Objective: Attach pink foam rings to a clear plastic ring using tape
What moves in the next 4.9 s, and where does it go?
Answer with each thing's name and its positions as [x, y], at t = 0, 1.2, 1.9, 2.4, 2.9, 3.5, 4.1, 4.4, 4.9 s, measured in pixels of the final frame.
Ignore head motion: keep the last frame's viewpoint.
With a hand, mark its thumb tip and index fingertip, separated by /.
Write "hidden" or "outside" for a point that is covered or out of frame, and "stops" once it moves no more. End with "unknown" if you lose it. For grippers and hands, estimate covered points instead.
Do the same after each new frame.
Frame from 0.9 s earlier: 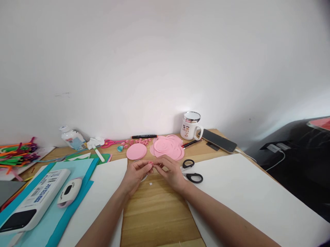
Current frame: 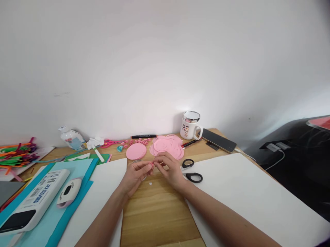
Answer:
small rolled pink paper flower: [153, 165] [151, 166] [139, 142] [131, 139] hidden hidden hidden hidden hidden
black-handled scissors: [189, 172] [189, 172] [189, 172] [189, 172] [189, 172] [183, 168] [192, 166] stops
pink paper spiral: [164, 145] [164, 145] [164, 145] [164, 145] [164, 145] [164, 145] [159, 145] [158, 151] [167, 144]
left hand: [153, 166]/[155, 166] [152, 165]/[150, 159] [142, 160]/[145, 159] [138, 159]/[140, 157] [140, 162]/[143, 157] [153, 174]/[156, 162] [148, 162]/[151, 159] [144, 156]/[149, 155] [145, 157]/[150, 156]
right hand: [157, 164]/[153, 163] [151, 171]/[149, 165] [141, 143]/[140, 144] [134, 140]/[134, 140] [156, 148]/[153, 147] [191, 172]/[181, 171] [169, 158]/[158, 154] [167, 148]/[160, 143] [176, 133]/[170, 127]

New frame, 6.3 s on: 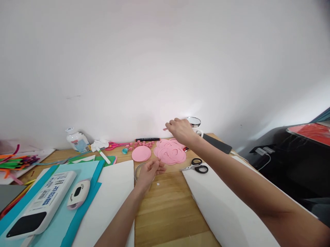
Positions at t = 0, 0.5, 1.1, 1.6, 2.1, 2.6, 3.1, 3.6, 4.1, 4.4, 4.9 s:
pink paper spiral: [171, 142] [153, 164] [159, 166] [163, 164] [162, 172] stops
left hand: [160, 160]/[162, 160] [153, 157]/[153, 160] [159, 162]/[157, 155] [152, 155]/[156, 157] [159, 162]/[157, 162] [158, 161]/[157, 162] [159, 162]/[157, 165] stops
right hand: [169, 131]/[168, 131] [160, 151]/[158, 154] [160, 163]/[156, 163] [161, 158]/[159, 162] [159, 161]/[158, 163] [161, 161]/[157, 161] [160, 164]/[158, 163] [161, 161]/[159, 164] [161, 161]/[160, 163] [162, 161]/[158, 156] [162, 162]/[159, 155]

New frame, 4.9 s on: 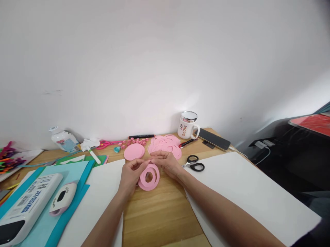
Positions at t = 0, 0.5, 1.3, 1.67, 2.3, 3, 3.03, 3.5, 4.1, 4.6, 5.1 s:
pink paper spiral: [149, 176] [149, 177] [147, 176] [148, 175] [149, 176] [149, 174] [149, 174] [150, 171] [149, 169] [147, 171] [148, 173]
left hand: [150, 162]/[148, 165] [151, 163]/[150, 165] [148, 160]/[146, 162] [149, 162]/[150, 161] [149, 163]/[149, 161] [149, 164]/[148, 157] [149, 165]/[149, 158] [150, 164]/[149, 161] [149, 160]/[147, 158] [147, 159]/[147, 163] [149, 161]/[149, 164]

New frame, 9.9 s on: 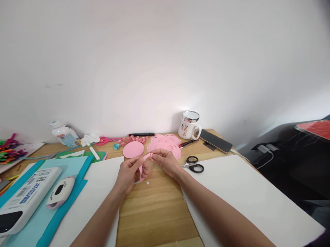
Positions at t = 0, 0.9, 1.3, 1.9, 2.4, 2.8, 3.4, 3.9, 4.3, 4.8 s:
pink paper spiral: [144, 165] [145, 166] [148, 166] [146, 165] [149, 165] stops
left hand: [145, 159]/[147, 166] [148, 160]/[150, 165] [145, 160]/[147, 158] [144, 159]/[146, 162] [146, 160]/[147, 158] [147, 160]/[149, 158] [147, 161]/[149, 158] [147, 160]/[149, 161] stops

